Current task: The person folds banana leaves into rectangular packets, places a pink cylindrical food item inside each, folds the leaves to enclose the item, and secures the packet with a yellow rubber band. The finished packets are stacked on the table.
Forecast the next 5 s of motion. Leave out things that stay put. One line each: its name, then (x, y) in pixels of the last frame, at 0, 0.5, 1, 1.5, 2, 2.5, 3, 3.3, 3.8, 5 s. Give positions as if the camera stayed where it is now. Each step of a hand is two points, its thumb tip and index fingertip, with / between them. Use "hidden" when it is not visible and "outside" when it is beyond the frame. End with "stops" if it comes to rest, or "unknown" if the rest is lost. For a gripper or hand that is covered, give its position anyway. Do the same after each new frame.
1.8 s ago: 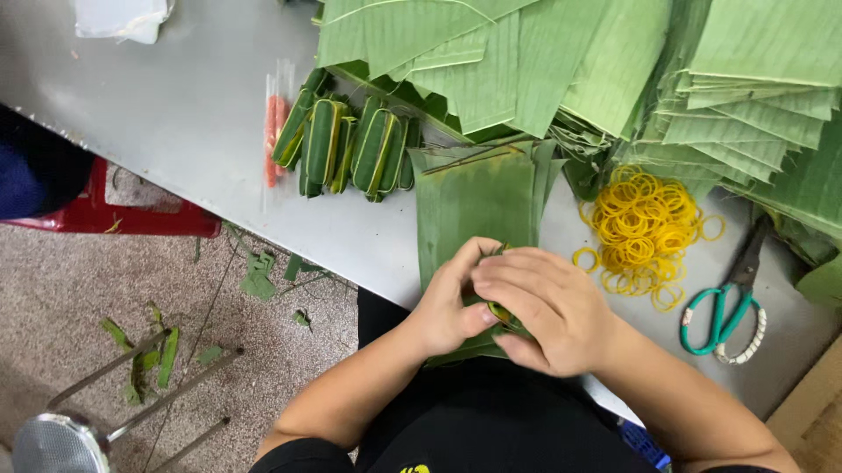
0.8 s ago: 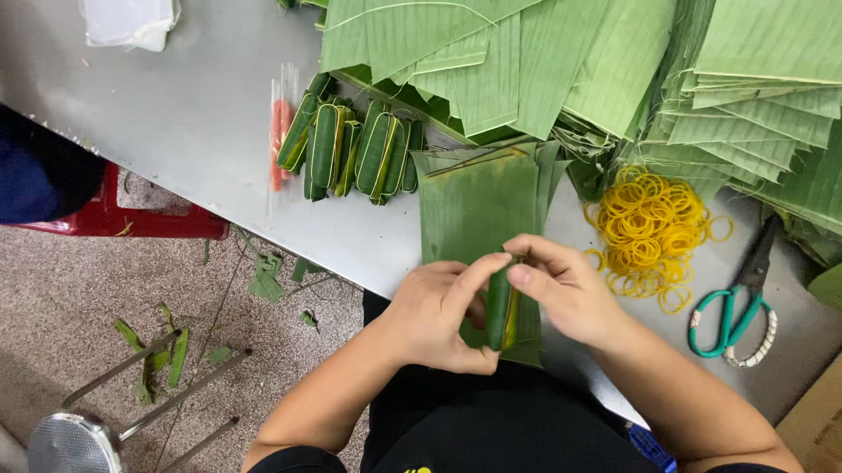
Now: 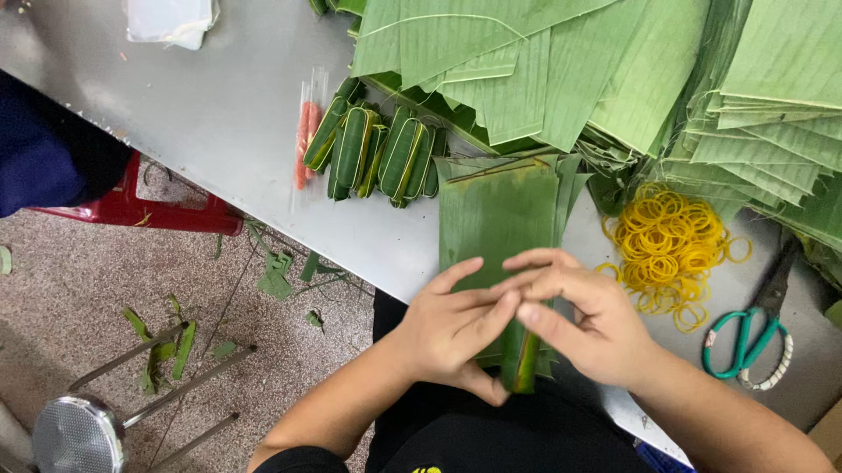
banana leaf packet with a yellowish edge: (521, 349) (528, 307) (537, 295) (505, 270) (512, 280) (477, 241) (460, 229) (486, 274) (509, 263) (372, 152)
yellow rubber band: hidden hidden (678, 274) (679, 232) (543, 257) (498, 297) (490, 267) (483, 280) (498, 267) hidden
left hand: (510, 391)/(518, 299) (526, 350)/(520, 251) (531, 358)/(527, 239) (501, 324)/(520, 222) (499, 328)/(535, 229) (498, 295)/(465, 194) (448, 259)/(480, 198) (524, 307)/(455, 229) (524, 317)/(490, 207) (353, 195)/(358, 139)
right hand: (525, 315)/(516, 311) (620, 230)/(634, 218) (635, 240)/(637, 233) (690, 221)/(694, 217) (562, 274)/(559, 262) (521, 332)/(517, 326) (508, 347)/(506, 314) (595, 268)/(536, 225) (528, 312)/(508, 266) (481, 55)/(467, 3)

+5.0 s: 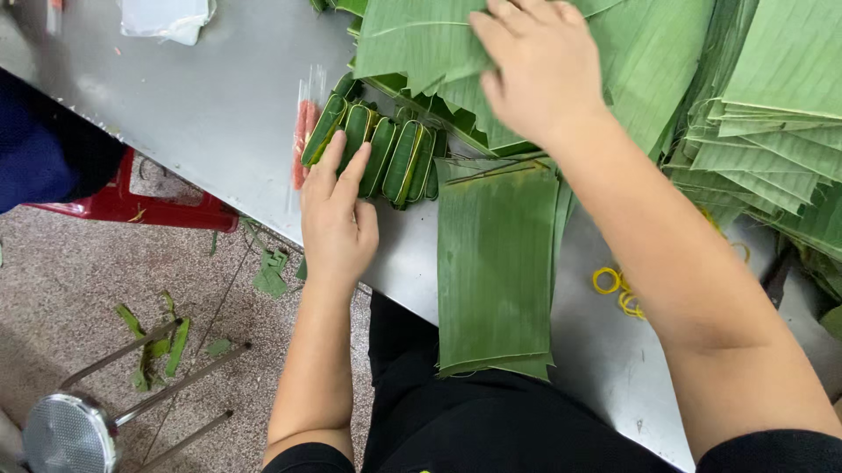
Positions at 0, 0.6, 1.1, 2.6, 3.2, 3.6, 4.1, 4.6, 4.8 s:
pale green banana leaf pieces: (454, 46) (498, 182) (527, 193) (449, 205) (399, 207) (480, 238) (468, 256) (532, 277) (505, 319)
left hand: (356, 203)/(363, 147) (375, 174)/(465, 172) (454, 211)/(496, 207) (444, 235)/(453, 212) (398, 211)/(421, 206) (501, 292)/(508, 268) (442, 225)/(473, 226) (503, 310)/(526, 293) (496, 285)/(525, 284)
right hand: (491, 66)/(478, 13) (489, 278)/(475, 237) (513, 214)/(519, 207) (509, 313)/(507, 305) (594, 382)/(547, 349) (502, 322)/(494, 284) (522, 398)/(506, 377) (549, 296)/(539, 254) (539, 321)/(528, 302)

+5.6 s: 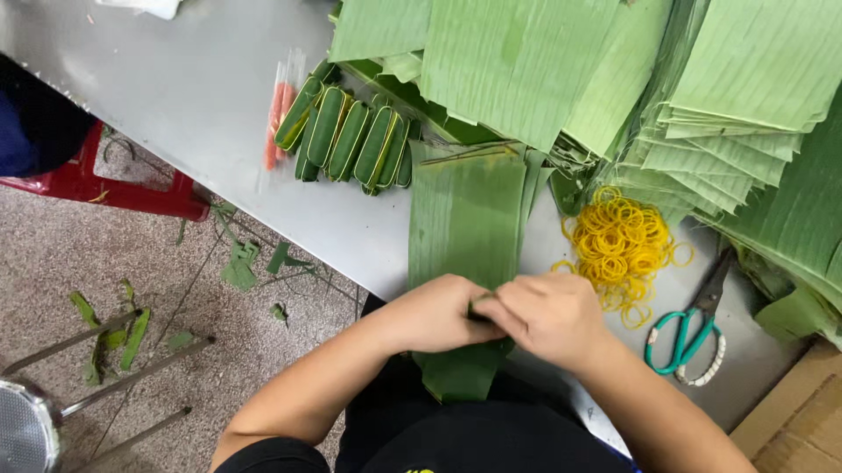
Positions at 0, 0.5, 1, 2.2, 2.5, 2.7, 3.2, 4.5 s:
pale green banana leaf pieces: (471, 348) (503, 249) (451, 250) (469, 265) (476, 265) (477, 251) (482, 245) (491, 277)
pink meat stick in clear wrap: hidden hidden (271, 107) (469, 286) (478, 289) hidden hidden hidden
left hand: (496, 335)/(496, 319) (337, 197)/(328, 179) (265, 114)/(250, 109) (441, 291)/(437, 287) (460, 324)/(466, 291) (470, 285)/(467, 264) (465, 277)/(460, 262) (477, 284)/(477, 262)
right hand: (483, 305)/(510, 304) (504, 278)/(499, 253) (438, 307)/(423, 276) (496, 293)/(503, 290) (497, 325)/(489, 291) (492, 292)/(494, 273) (489, 280)/(491, 258) (495, 318)/(496, 285)

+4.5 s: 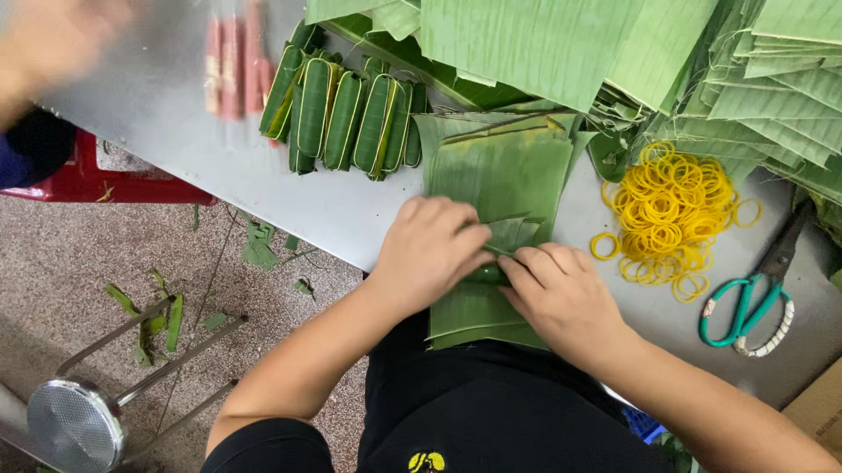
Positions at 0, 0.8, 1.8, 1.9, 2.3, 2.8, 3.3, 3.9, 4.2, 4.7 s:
dark green banana leaf wrapper: (492, 230) (489, 219) (490, 155) (485, 176) (509, 248) (516, 255) (501, 228) (506, 257) (511, 263) (513, 301)
left hand: (482, 261)/(480, 238) (475, 256)/(480, 239) (480, 179)/(490, 134) (485, 197)/(480, 148) (531, 281)/(542, 229) (512, 289)/(519, 233) (525, 259)/(497, 173) (505, 301)/(503, 197) (502, 326)/(494, 199) (501, 315)/(537, 244)
right hand: (505, 295)/(503, 261) (501, 259)/(499, 225) (495, 181)/(500, 137) (506, 199)/(504, 156) (534, 242)/(528, 189) (577, 231)/(584, 226) (478, 403)/(468, 380) (505, 312)/(521, 230) (527, 312)/(513, 251) (507, 323)/(502, 276)

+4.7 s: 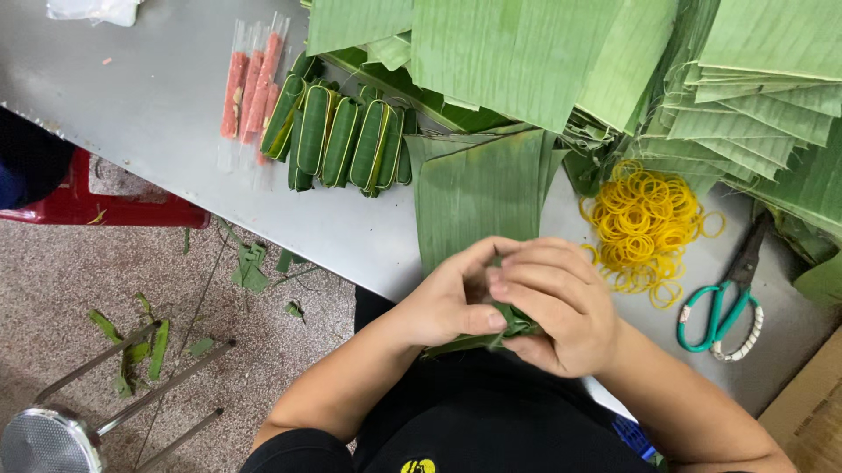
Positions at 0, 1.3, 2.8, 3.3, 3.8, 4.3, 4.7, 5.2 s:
dark green banana leaf wrapper: (510, 309) (532, 276) (506, 299) (479, 289) (480, 255) (446, 231) (487, 267) (484, 303)
yellow rubber band: hidden hidden (680, 224) (516, 249) (478, 267) (486, 270) (475, 272) (510, 298)
left hand: (500, 322)/(532, 255) (511, 302)/(529, 258) (506, 361)/(494, 239) (457, 349)/(495, 234) (477, 315)/(460, 200) (478, 270)/(415, 173) (502, 308)/(458, 212) (465, 356)/(496, 240)
right hand: (505, 330)/(500, 284) (548, 276)/(530, 262) (652, 201)/(660, 205) (526, 270)/(523, 271) (504, 323)/(508, 321) (605, 307)/(534, 301) (507, 297)/(475, 259) (516, 285)/(482, 259)

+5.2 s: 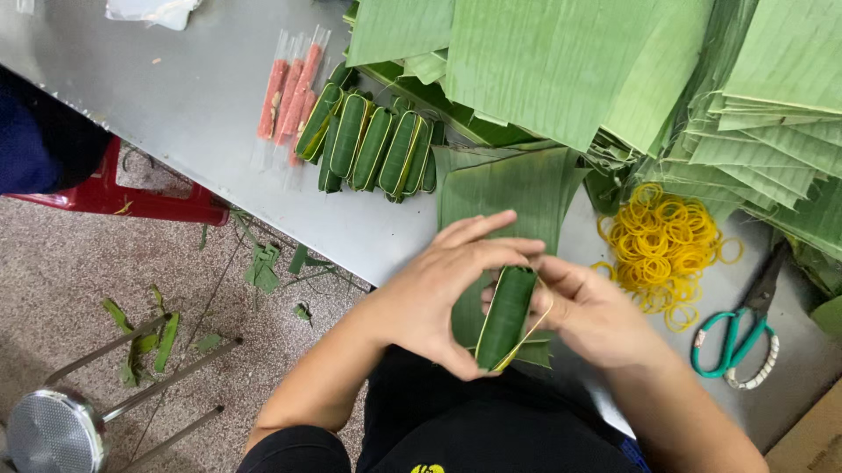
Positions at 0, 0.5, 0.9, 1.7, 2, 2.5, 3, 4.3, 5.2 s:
dark green banana leaf wrapper: (505, 318) (388, 189) (364, 138) (359, 143) stops
yellow rubber band: (533, 315) (384, 193) (368, 137) hidden hidden hidden hidden hidden hidden
large pale banana leaf sheet: (537, 63) (537, 63) (556, 71) (539, 214) (423, 185) (554, 261) (500, 282) (482, 339) (498, 258)
left hand: (486, 370)/(525, 257) (395, 236)/(367, 145) (365, 197)/(368, 144) (477, 247)/(477, 224) (431, 222)/(405, 186) (516, 291)/(515, 248) (484, 246)/(500, 245) (503, 319)/(512, 312) (270, 93)/(257, 90)
right hand: (539, 302)/(504, 275) (539, 169)/(504, 166) (540, 133)/(532, 152) (604, 244)/(593, 225) (739, 243)/(703, 243) (574, 241)/(573, 197) (532, 306)/(531, 278) (492, 303)/(512, 292) (499, 312)/(478, 286)

